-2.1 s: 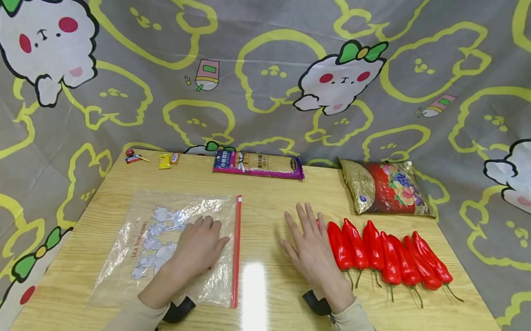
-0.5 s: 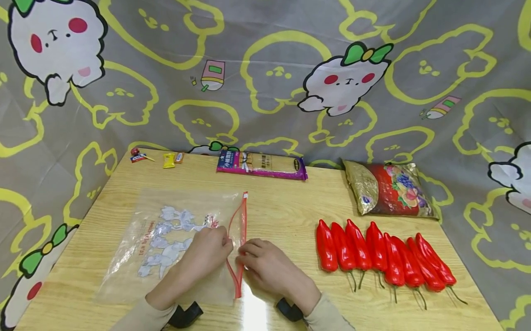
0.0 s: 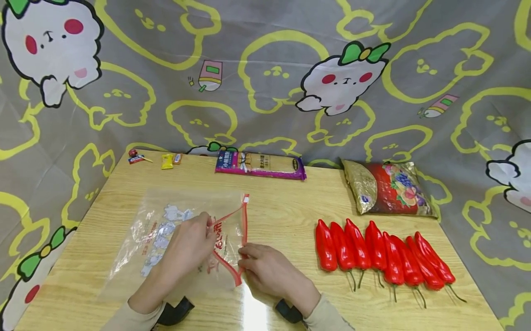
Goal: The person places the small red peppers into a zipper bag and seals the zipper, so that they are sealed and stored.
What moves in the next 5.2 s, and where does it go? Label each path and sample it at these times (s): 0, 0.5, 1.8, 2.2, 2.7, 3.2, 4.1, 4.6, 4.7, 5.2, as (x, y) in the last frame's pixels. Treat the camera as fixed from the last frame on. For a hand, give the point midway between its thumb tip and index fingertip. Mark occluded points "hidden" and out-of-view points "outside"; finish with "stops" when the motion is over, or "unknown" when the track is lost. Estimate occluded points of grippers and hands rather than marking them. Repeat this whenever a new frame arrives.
red pepper: (325, 246) (325, 246) (276, 234) (236, 232) (212, 222) (213, 222) (209, 220) stops
red pepper: (341, 246) (341, 246) (341, 246) (341, 246) (341, 246) (341, 246) (338, 242) (306, 239) (290, 235) (244, 249)
left hand: (221, 229) (228, 228) (233, 227) (236, 229) (240, 224) stops
right hand: (251, 265) (257, 258) (299, 240) (259, 232) (243, 226) (252, 227) (347, 251) (325, 241) (311, 242) (265, 252)

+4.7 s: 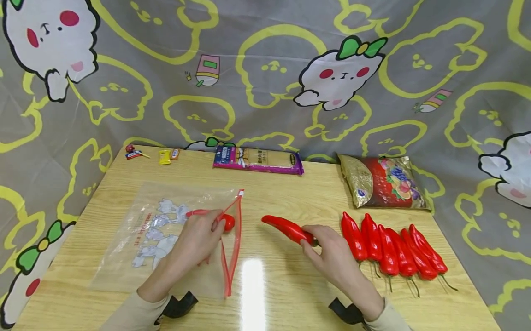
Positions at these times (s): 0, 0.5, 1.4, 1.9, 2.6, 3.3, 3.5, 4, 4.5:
red pepper: (289, 229) (244, 242) (227, 232) stops
red pepper: (354, 237) (354, 237) (354, 237) (354, 237) (351, 232) (314, 229) (278, 239) (234, 254) (226, 252)
right hand: (309, 235) (264, 245) (237, 231) (259, 236) (358, 233) (326, 230) (295, 242) (250, 252) (236, 245)

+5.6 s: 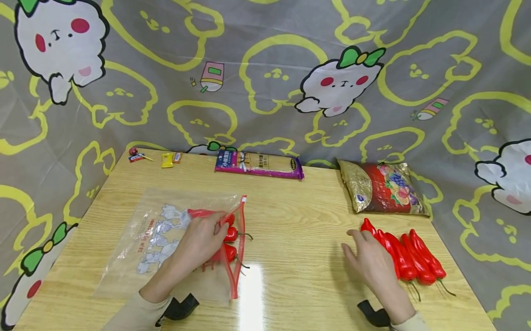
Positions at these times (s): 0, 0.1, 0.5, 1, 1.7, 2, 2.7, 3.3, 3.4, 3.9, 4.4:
red pepper: (369, 230) (368, 236) (368, 239) (367, 239) (280, 262) (248, 270) (208, 273) stops
right hand: (350, 238) (369, 241) (374, 251) (379, 255) (305, 262) (273, 267) (234, 273) (264, 254) (287, 245) (387, 247) (392, 261)

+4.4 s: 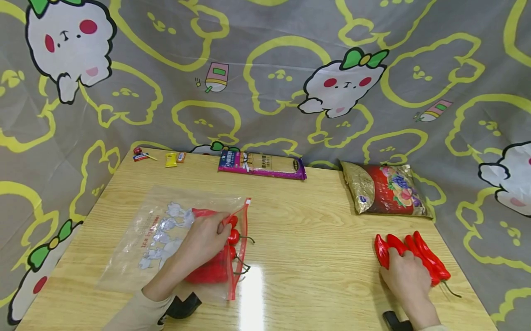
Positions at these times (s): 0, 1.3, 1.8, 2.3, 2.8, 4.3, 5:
red pepper: (382, 252) (244, 240) (233, 226) (229, 223) (229, 221) hidden hidden
red pepper: (397, 246) (397, 246) (397, 246) (397, 246) (397, 246) (377, 241) (245, 246)
right hand: (394, 262) (263, 243) (244, 227) (239, 225) (293, 225) (388, 250) (268, 248)

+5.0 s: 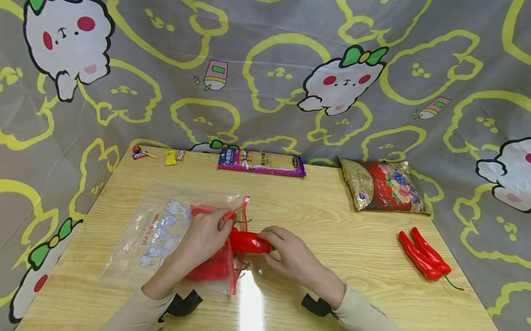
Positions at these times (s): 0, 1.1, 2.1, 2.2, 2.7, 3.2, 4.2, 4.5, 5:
red pepper: (246, 243) (232, 235) (232, 234) (232, 234) (232, 234) (232, 234) hidden hidden hidden
red pepper: (418, 257) (418, 257) (407, 243) (406, 243) (392, 235) (301, 237) (232, 252) stops
right hand: (269, 245) (253, 232) (419, 246) (419, 249) (400, 236) (314, 238) (239, 252) (235, 250) (293, 227)

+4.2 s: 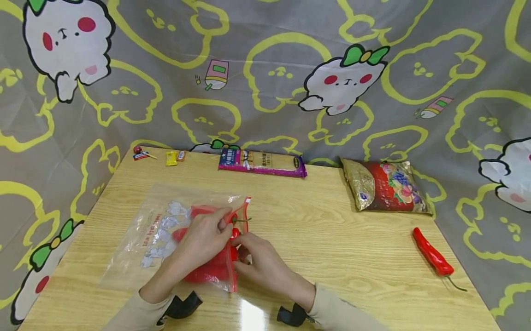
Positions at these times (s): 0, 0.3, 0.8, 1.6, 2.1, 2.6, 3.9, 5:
clear zipper bag with red seal: (178, 239) (178, 239) (178, 239) (179, 239) (179, 239) (178, 239) (180, 239) (188, 243)
red pepper: (432, 253) (432, 253) (432, 253) (425, 244) (420, 239) (312, 228) (235, 230) hidden
left hand: (241, 217) (241, 218) (240, 217) (241, 217) (241, 218) (242, 220) (243, 218) (262, 230)
right hand: (240, 253) (236, 251) (295, 228) (436, 246) (429, 245) (328, 234) (238, 234) (275, 224)

